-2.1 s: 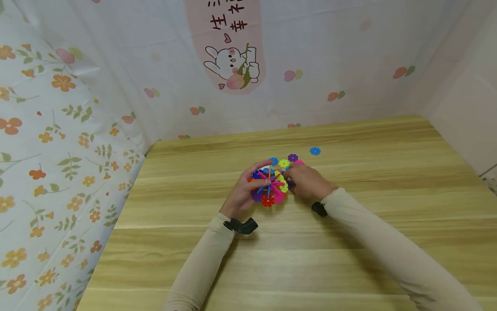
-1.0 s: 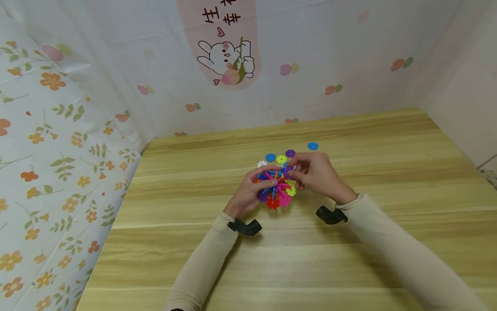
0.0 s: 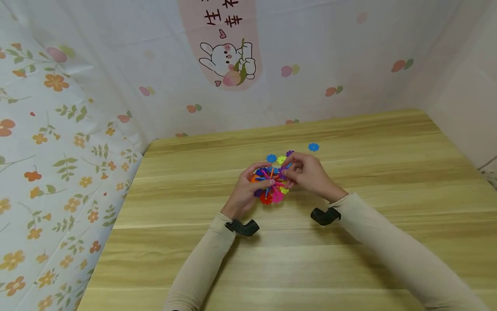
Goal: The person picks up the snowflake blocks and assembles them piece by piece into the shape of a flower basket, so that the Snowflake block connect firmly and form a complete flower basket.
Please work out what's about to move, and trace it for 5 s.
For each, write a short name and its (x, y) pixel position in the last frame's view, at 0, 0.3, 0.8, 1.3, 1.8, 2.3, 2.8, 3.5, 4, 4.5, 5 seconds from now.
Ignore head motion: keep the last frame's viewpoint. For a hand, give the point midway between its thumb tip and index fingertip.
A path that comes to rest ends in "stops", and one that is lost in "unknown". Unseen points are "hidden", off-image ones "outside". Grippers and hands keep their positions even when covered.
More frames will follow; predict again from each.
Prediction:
multicolored snowflake block basket: (270, 185) (263, 183) (267, 182) (269, 176) (269, 177) (268, 179) (273, 183) (259, 166) (261, 166) (268, 169) (275, 173)
purple snowflake block: (282, 173) (277, 171) (279, 168) (276, 158) (281, 160) (279, 162) (276, 164) (249, 144) (252, 145) (261, 150) (270, 155)
orange snowflake block: hidden (281, 192) (284, 192) (290, 168) (286, 171) (284, 174) (284, 169) (259, 144) (263, 144) (272, 149) (280, 155)
yellow snowflake block: hidden hidden hidden (270, 197) (270, 197) (270, 197) (270, 197) (270, 197) (276, 194) (293, 164) (290, 163)
left hand: (274, 171) (267, 169) (270, 167) (269, 162) (273, 163) (271, 165) (274, 173) (256, 156) (260, 155) (269, 161) (278, 168)
right hand: (285, 170) (285, 178) (290, 190) (295, 167) (292, 169) (289, 171) (288, 163) (278, 192) (279, 198) (298, 163) (295, 163)

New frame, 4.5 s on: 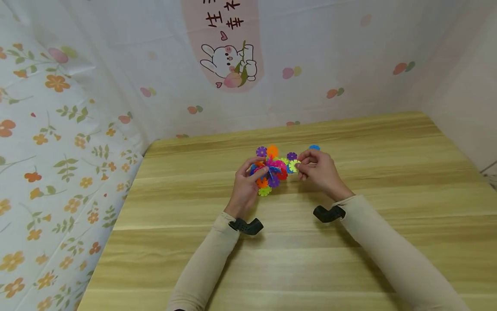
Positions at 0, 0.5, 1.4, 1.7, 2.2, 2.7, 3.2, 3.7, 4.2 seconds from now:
multicolored snowflake block basket: (269, 171) (275, 175) (279, 189) (279, 188) (276, 187) (273, 185) stops
orange snowflake block: (273, 151) (281, 158) (273, 171) (273, 169) (271, 168) stops
yellow snowflake block: (294, 166) (290, 165) (285, 172) (287, 174) (283, 170) (280, 170) (281, 170) (280, 164) (281, 166)
left hand: (269, 163) (278, 170) (285, 183) (283, 180) (279, 177) (275, 177) (278, 177) stops
right hand: (299, 165) (296, 165) (289, 168) (288, 168) (288, 163) (293, 168) (299, 172) (294, 171) (292, 175)

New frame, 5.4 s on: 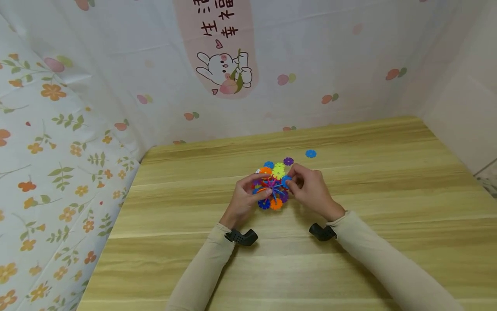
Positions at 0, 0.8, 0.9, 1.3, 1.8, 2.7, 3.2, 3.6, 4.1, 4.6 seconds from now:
multicolored snowflake block basket: (272, 188) (271, 186) (273, 187) (266, 187) (266, 180) (269, 179) (272, 180) (253, 168) (252, 166) (256, 170)
orange snowflake block: (265, 172) (264, 171) (266, 171) (261, 171) (256, 162) (260, 162) (263, 165) (239, 154) (236, 154) (241, 157)
yellow snowflake block: (278, 172) (277, 170) (278, 169) (273, 171) (268, 162) (271, 161) (274, 164) (249, 150) (246, 149) (251, 152)
light blue snowflake block: (286, 181) (285, 179) (286, 179) (281, 180) (277, 168) (280, 166) (284, 169) (260, 152) (257, 149) (262, 153)
pink snowflake block: hidden hidden hidden hidden (291, 171) (288, 174) (288, 178) (266, 159) (264, 156) (267, 159)
left hand: (273, 183) (274, 179) (274, 180) (269, 179) (264, 171) (270, 170) (274, 173) (254, 161) (249, 159) (254, 163)
right hand: (290, 182) (289, 179) (289, 180) (291, 178) (294, 176) (292, 173) (291, 178) (278, 182) (270, 198) (286, 186)

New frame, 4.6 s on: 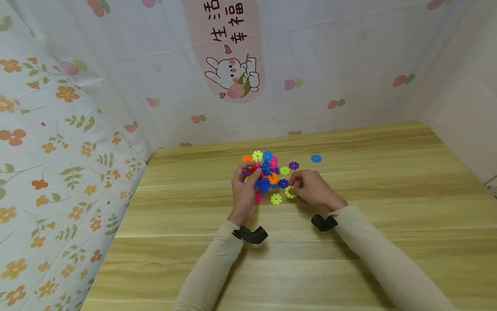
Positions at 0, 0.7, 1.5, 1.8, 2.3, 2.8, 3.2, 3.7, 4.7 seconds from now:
multicolored snowflake block basket: (262, 173) (275, 172) (278, 175) (283, 183) (274, 188) (261, 180) (259, 179) (268, 179) (270, 184)
orange snowflake block: (247, 160) (260, 159) (263, 164) hidden hidden hidden hidden hidden hidden
yellow snowflake block: (257, 155) (269, 155) (270, 158) (268, 174) (256, 185) (244, 178) (241, 178) (251, 180) (254, 180)
light blue snowflake block: (268, 156) (280, 157) (282, 158) (277, 168) (263, 174) (251, 165) (246, 165) (256, 168) (261, 172)
pink snowflake block: (273, 162) (288, 164) (290, 164) (288, 167) (274, 172) (261, 162) (257, 162) (266, 163) (272, 168)
yellow snowflake block: (290, 192) (289, 175) (290, 176) (297, 173) (285, 176) (272, 165) (268, 165) (277, 165) (282, 172)
yellow snowflake block: (276, 199) (276, 199) (276, 199) (276, 199) (276, 199) (276, 200) (285, 198) (288, 172) (288, 180)
left hand: (260, 166) (276, 169) (278, 173) (274, 172) (274, 181) (261, 172) (259, 172) (267, 173) (266, 174)
right hand: (291, 190) (294, 172) (296, 171) (299, 169) (289, 174) (283, 204) (289, 195) (291, 173) (290, 171)

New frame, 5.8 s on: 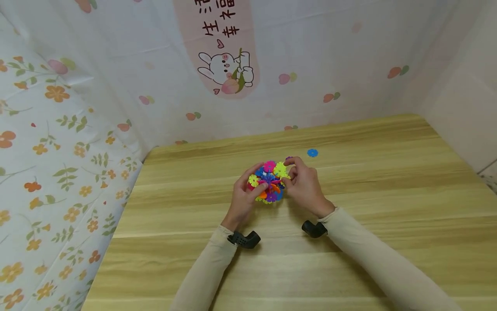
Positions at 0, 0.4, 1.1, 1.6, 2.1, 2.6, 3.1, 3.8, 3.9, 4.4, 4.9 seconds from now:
multicolored snowflake block basket: (268, 182) (262, 178) (259, 177) (260, 176) (261, 177) (266, 176) (268, 178) (268, 178) (266, 177) (258, 175) (262, 175)
yellow snowflake block: (253, 181) (247, 175) (243, 172) (244, 172) (243, 171) (249, 171) (252, 172) (252, 174) (250, 172) (241, 171) (245, 170)
light blue snowflake block: (260, 172) (254, 168) (250, 166) (250, 165) (252, 166) (257, 165) (259, 166) (259, 167) (257, 166) (247, 165) (252, 165)
pink snowflake block: (269, 166) (263, 161) (259, 160) (260, 159) (262, 159) (267, 159) (269, 160) (269, 161) (267, 159) (257, 158) (261, 158)
yellow snowflake block: (280, 169) (273, 164) (270, 163) (270, 162) (272, 161) (277, 162) (280, 163) (280, 165) (278, 163) (267, 160) (272, 161)
yellow snowflake block: (285, 177) (280, 174) (284, 185) (289, 189) (291, 178) (286, 167) (285, 172) (284, 175) (283, 171) (274, 167) (276, 167)
left hand: (267, 172) (261, 168) (255, 166) (255, 165) (254, 164) (261, 164) (264, 166) (266, 167) (264, 166) (252, 164) (256, 164)
right hand: (286, 172) (289, 168) (290, 172) (291, 192) (290, 180) (288, 165) (289, 169) (287, 169) (286, 167) (284, 179) (289, 182)

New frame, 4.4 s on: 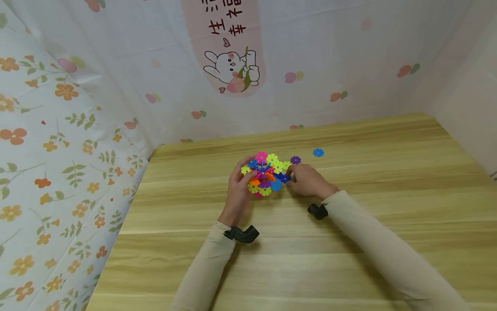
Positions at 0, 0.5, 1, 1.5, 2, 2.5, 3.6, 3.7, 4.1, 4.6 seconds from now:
multicolored snowflake block basket: (262, 175) (267, 175) (264, 174) (270, 173) (274, 173) (277, 173) (283, 180) (284, 179) (297, 190) (298, 192)
yellow snowflake block: (245, 170) (250, 170) (248, 170) (254, 170) (260, 173) (263, 174) (267, 180) (269, 181) (282, 192) (283, 195)
light blue snowflake block: (252, 164) (257, 165) (254, 165) (259, 164) (265, 166) (268, 168) (271, 172) (271, 171) (282, 180) (284, 183)
pink snowflake block: (262, 157) (266, 158) (262, 158) (267, 156) (272, 157) (274, 157) (278, 165) (279, 165) (290, 174) (291, 177)
yellow snowflake block: (273, 160) (277, 160) (272, 159) (277, 158) (282, 159) (284, 159) (288, 164) (290, 164) (301, 174) (302, 177)
yellow snowflake block: (279, 167) (281, 167) (279, 165) (285, 164) (289, 166) (291, 167) (295, 168) (297, 169) (309, 179) (310, 181)
dark blue snowflake block: (285, 178) (286, 178) (294, 182) (289, 176) (289, 179) (290, 182) (298, 183) (299, 184) (312, 193) (313, 196)
left hand: (257, 163) (261, 164) (258, 163) (265, 163) (273, 167) (277, 170) (277, 169) (279, 170) (289, 183) (279, 187)
right hand: (290, 179) (294, 182) (293, 181) (293, 174) (294, 169) (296, 171) (301, 170) (302, 170) (313, 179) (315, 185)

